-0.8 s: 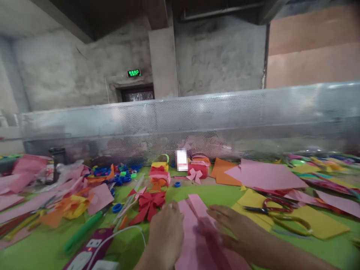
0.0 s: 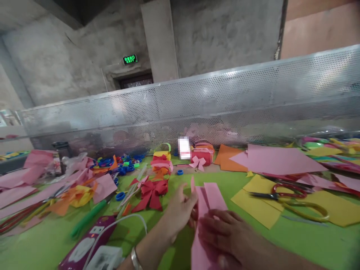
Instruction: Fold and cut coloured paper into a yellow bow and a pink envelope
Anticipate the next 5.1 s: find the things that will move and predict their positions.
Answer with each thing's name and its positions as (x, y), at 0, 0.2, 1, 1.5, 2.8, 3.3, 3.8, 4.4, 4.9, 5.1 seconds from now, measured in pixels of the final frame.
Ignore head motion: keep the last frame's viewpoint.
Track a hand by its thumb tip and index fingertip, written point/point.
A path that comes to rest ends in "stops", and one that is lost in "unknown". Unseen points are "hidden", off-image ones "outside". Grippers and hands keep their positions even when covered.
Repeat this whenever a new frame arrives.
creased pink paper sheet: (207, 227) (206, 223) (217, 221) (220, 221) (216, 218) (221, 219) (222, 225) (225, 235) stops
left hand: (194, 195)/(190, 187) (198, 212)/(199, 207) unknown
right hand: (214, 254)/(198, 237) (216, 251)/(201, 237) (225, 232)/(220, 194) (239, 215)/(235, 213) (252, 215)/(248, 211) (253, 220)/(250, 216) (243, 213)/(240, 208) (236, 227)/(228, 224) unknown

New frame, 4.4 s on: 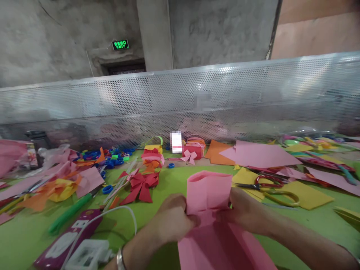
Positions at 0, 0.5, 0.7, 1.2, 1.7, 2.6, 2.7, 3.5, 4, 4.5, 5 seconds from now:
creased pink paper sheet: (211, 224) (212, 224) (213, 224) (212, 222) (218, 239) (222, 244) (224, 245) (230, 251) (230, 251) (233, 258) (226, 256)
left hand: (194, 221)/(200, 218) (196, 219)/(202, 219) (197, 221)/(206, 219) (198, 218)/(206, 208) (194, 218)/(202, 216) (205, 218)/(207, 205) (205, 216)/(209, 204) (196, 230)/(211, 214) (195, 221)/(208, 231) (199, 226)/(214, 233) (196, 225)/(202, 234)

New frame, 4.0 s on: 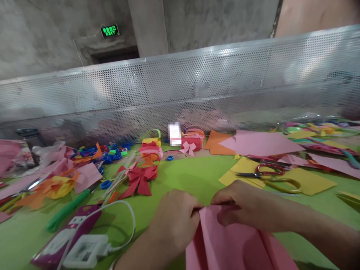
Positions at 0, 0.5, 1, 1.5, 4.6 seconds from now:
creased pink paper sheet: (229, 241) (232, 247) (225, 246) (229, 251) (239, 254)
left hand: (193, 213)/(207, 222) (197, 218)/(213, 223) (195, 217)/(200, 225) (207, 231)/(201, 230) (208, 218)/(210, 223)
right hand: (226, 219)/(230, 223) (220, 219)/(235, 231) (229, 216)/(241, 225) (239, 215)/(242, 226) (227, 214)/(234, 222)

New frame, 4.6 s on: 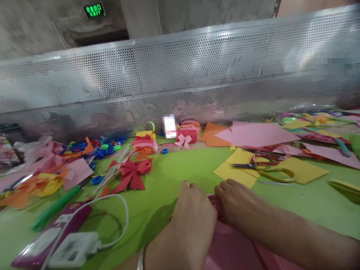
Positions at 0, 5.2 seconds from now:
creased pink paper sheet: (232, 244) (210, 207)
left hand: (202, 210)/(204, 215) (190, 228)/(212, 218)
right hand: (220, 205)/(227, 213) (237, 202)/(224, 192)

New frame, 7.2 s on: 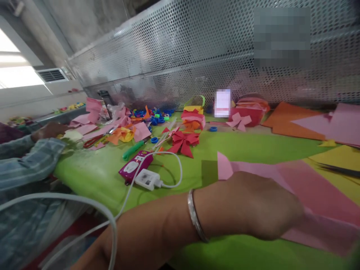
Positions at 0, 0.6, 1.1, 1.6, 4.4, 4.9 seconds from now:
creased pink paper sheet: (298, 199) (286, 188) (281, 176) (272, 140) (259, 141) (285, 142)
left hand: (275, 219)/(282, 228) (260, 205)/(273, 215) (271, 196)/(283, 200) (253, 141)/(238, 140) (238, 154)/(245, 148) (264, 152)/(253, 139)

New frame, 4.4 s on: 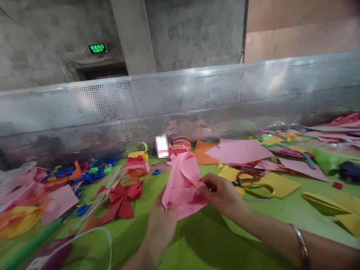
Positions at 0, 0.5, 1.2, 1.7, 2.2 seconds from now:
creased pink paper sheet: (184, 186) (196, 184) (208, 184) (213, 184) (211, 182)
left hand: (175, 203)/(177, 196) (184, 198)/(178, 187) (192, 212)/(190, 191) (186, 197)/(185, 183) (197, 205)/(194, 197)
right hand: (202, 188)/(202, 188) (204, 186)/(201, 185) (194, 196)/(190, 199) (200, 194)/(194, 194) (195, 198)/(187, 200)

